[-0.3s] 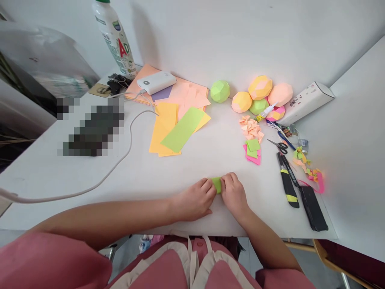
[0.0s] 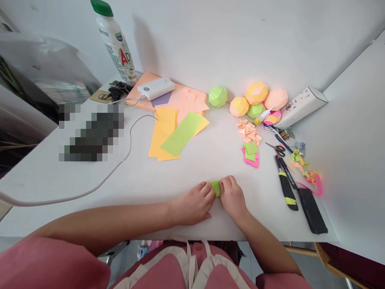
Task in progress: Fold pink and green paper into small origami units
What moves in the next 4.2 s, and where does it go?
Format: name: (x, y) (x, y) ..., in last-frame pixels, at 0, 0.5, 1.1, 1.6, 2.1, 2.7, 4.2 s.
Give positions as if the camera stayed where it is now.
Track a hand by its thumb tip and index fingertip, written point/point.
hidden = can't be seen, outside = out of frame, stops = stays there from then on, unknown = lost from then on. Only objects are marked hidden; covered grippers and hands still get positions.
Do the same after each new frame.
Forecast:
left hand: (211, 215)/(211, 197) (211, 215)/(212, 197) (210, 217)/(212, 197) (210, 218)/(213, 197) (211, 216)/(210, 199) (215, 198)/(209, 197) (214, 179)/(208, 180)
right hand: (224, 183)/(220, 188) (225, 183)/(221, 188) (224, 184)/(220, 189) (218, 184)/(217, 181) (230, 187)/(227, 178) (222, 195)/(219, 197) (216, 179)/(217, 182)

